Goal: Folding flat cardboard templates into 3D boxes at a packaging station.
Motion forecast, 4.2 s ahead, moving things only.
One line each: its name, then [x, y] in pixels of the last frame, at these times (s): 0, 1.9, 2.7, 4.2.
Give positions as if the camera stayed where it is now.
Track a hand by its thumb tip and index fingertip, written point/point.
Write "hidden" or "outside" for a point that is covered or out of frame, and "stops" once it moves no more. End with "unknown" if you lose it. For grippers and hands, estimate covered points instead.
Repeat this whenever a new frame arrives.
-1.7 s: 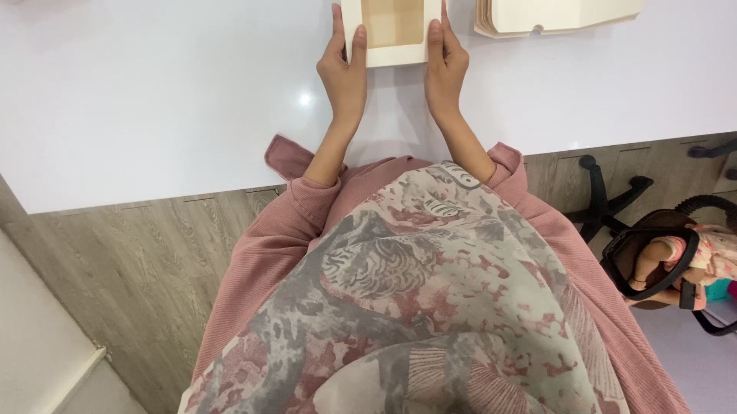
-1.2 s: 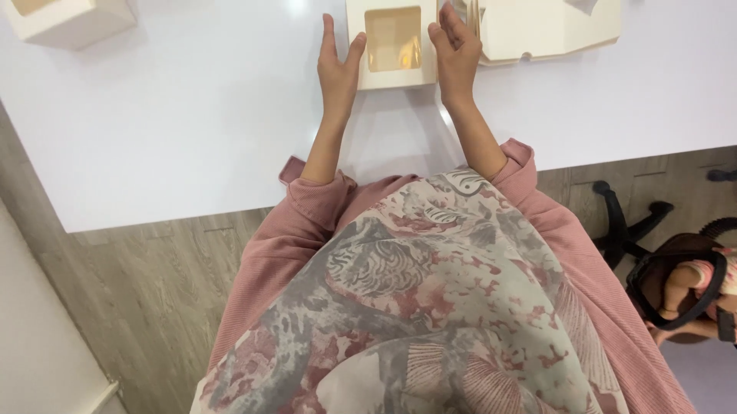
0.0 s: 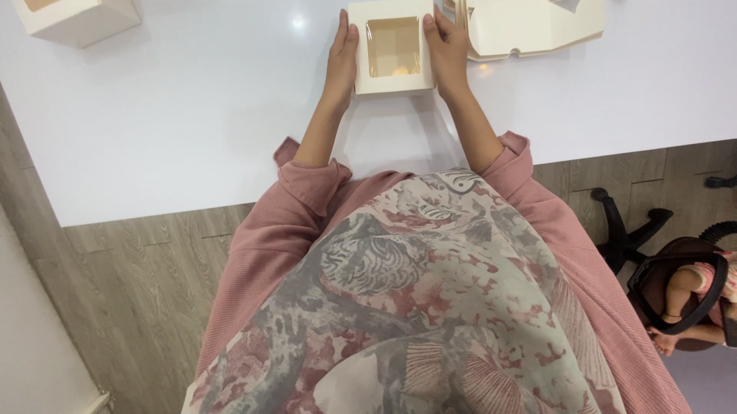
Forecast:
assembled cream window box: [393, 48] hidden [107, 29] [107, 29]
cream cardboard box template: [534, 23] [534, 23] [483, 3] [395, 10]
right hand: [428, 14]/[422, 5] [471, 70]/[487, 51] [449, 65]/[442, 55] [457, 32]/[454, 36]

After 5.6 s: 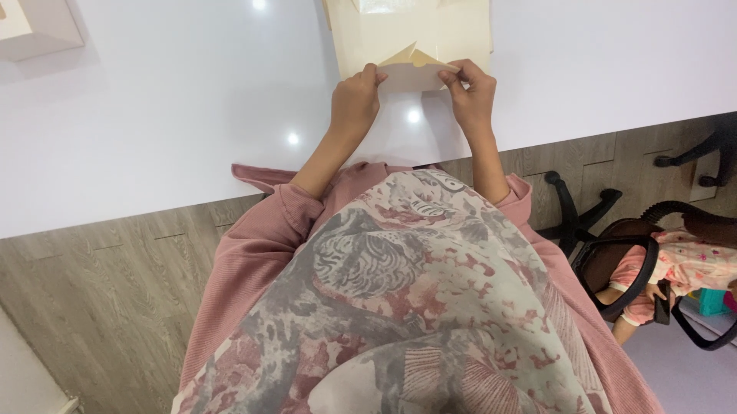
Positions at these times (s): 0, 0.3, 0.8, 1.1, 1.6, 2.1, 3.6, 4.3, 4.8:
cream cardboard box template: [412, 34] [409, 32] [406, 36] [406, 36] [404, 38] [411, 47] [412, 65] [413, 49] [415, 50]
left hand: [377, 76]/[371, 86] [366, 80]/[372, 56] [354, 85]/[367, 72] [355, 83]/[367, 71] [370, 68]/[354, 35] [395, 87]/[382, 88] [406, 114]/[393, 81] [414, 102]/[395, 65] [393, 78]/[387, 51]
right hand: [442, 70]/[444, 75] [434, 63]/[438, 67] [425, 71]/[429, 65] [427, 71]/[430, 67] [421, 67]/[440, 68] [443, 86]/[454, 87] [471, 81]/[451, 64] [418, 80]/[424, 49] [419, 75]/[422, 62]

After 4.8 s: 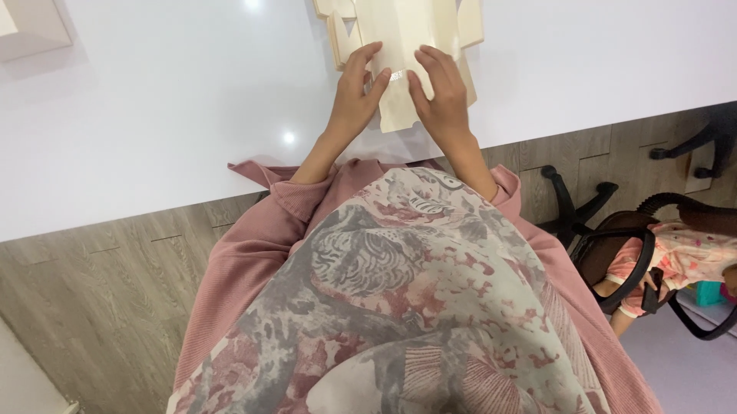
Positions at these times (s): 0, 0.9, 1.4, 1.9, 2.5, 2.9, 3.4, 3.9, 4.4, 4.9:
cream cardboard box template: [409, 44] [416, 46] [416, 48] [417, 49] [426, 47] stops
left hand: [387, 72]/[381, 46] [390, 96]/[381, 79] [394, 100]/[385, 73] [387, 104]/[384, 77] [395, 89]/[389, 69] [389, 88]/[386, 68] [387, 91]/[383, 73] [397, 93]/[388, 70] [402, 104]/[398, 83] [394, 98]/[395, 84]
right hand: [414, 69]/[416, 56] [394, 77]/[406, 77] [391, 75]/[401, 80] [389, 81]/[402, 90] [389, 74]/[401, 85] [386, 77]/[400, 85] [390, 55]/[410, 75] [391, 60]/[412, 77] [399, 62]/[421, 78] [399, 63]/[421, 78]

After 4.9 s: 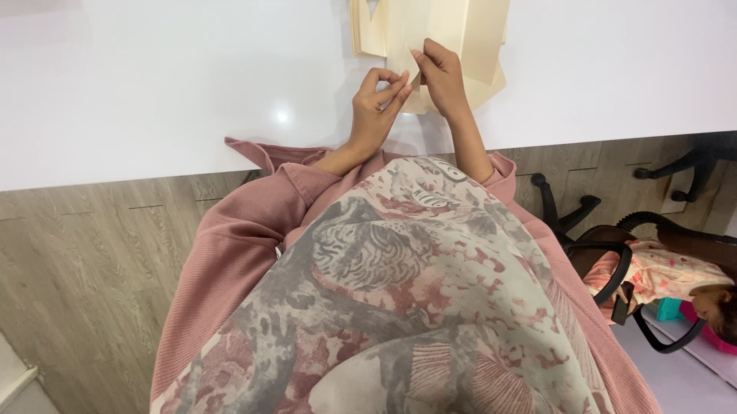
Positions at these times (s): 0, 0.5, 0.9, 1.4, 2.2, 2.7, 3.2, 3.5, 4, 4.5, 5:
cream cardboard box template: [447, 37] [452, 34] [455, 36] [455, 31] [433, 41] [407, 39] [409, 30] [408, 30] [406, 31] [390, 11] [401, 4]
left hand: [407, 87]/[409, 72] [413, 78]/[418, 64] [419, 81]/[419, 66] [410, 56]/[404, 39] [467, 36]/[447, 6] [420, 57]/[425, 51] [428, 59]/[435, 49] [433, 60]/[439, 49] [433, 61]/[434, 47] [423, 73]/[422, 58] [397, 91]/[393, 51]
right hand: [414, 51]/[435, 69] [417, 47]/[443, 65] [423, 52]/[441, 74] [415, 50]/[431, 71] [475, 76]/[468, 75] [439, 91]/[438, 71] [443, 73]/[440, 57] [440, 71]/[436, 55] [440, 71]/[432, 54] [429, 70]/[428, 55] [447, 52]/[450, 46]

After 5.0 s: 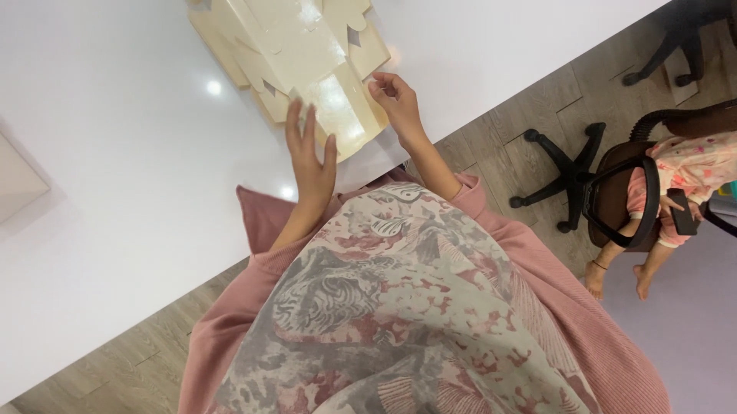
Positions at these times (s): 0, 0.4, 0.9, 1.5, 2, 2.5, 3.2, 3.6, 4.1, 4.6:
cream cardboard box template: [311, 60] [291, 38] [307, 35] [363, 54] [367, 72] [393, 78] [384, 105] [383, 107] [367, 112] [364, 130]
left hand: [334, 134]/[314, 103] [333, 122]/[304, 97] [348, 106]/[294, 80] [313, 92]/[290, 36] [343, 112]/[294, 48] [348, 157]/[305, 81] [350, 128]/[330, 73] [339, 117]/[330, 63] [320, 100]/[335, 102] [322, 105]/[338, 111]
right hand: [371, 82]/[373, 74] [345, 93]/[365, 71] [383, 80]/[389, 76] [410, 64]/[408, 36] [392, 98]/[409, 28] [408, 130]/[429, 88] [403, 69]/[412, 38] [419, 67]/[425, 43] [470, 70]/[441, 6] [413, 84]/[412, 63]

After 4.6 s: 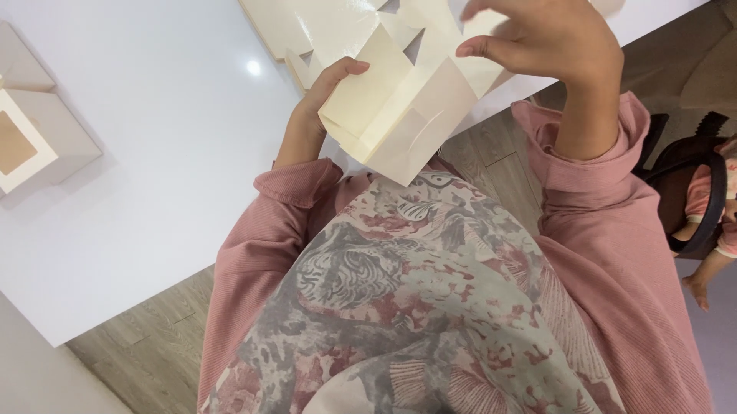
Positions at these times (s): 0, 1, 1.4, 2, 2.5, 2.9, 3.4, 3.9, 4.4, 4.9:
cream cardboard box template: [405, 98] [391, 61] [371, 17] [430, 41] [435, 88] [434, 98] [433, 93] [433, 88] [431, 95] [426, 104]
left hand: [363, 67]/[379, 75] [329, 29]/[354, 34] [245, 19]/outside [391, 72]/outside [398, 111]/[381, 35] [397, 93]/[392, 96] [412, 93]/[403, 102] [423, 80]/[406, 92] [429, 90]/[427, 102] [423, 86]/[428, 89]
right hand: [467, 49]/[469, 24] [519, 3]/[515, 5] outside [490, 4]/[505, 8] [454, 59]/[478, 76] [458, 81]/[464, 79] [457, 72]/[468, 61] [439, 68]/[439, 55] [445, 75]/[438, 67] [414, 145]/[425, 63]

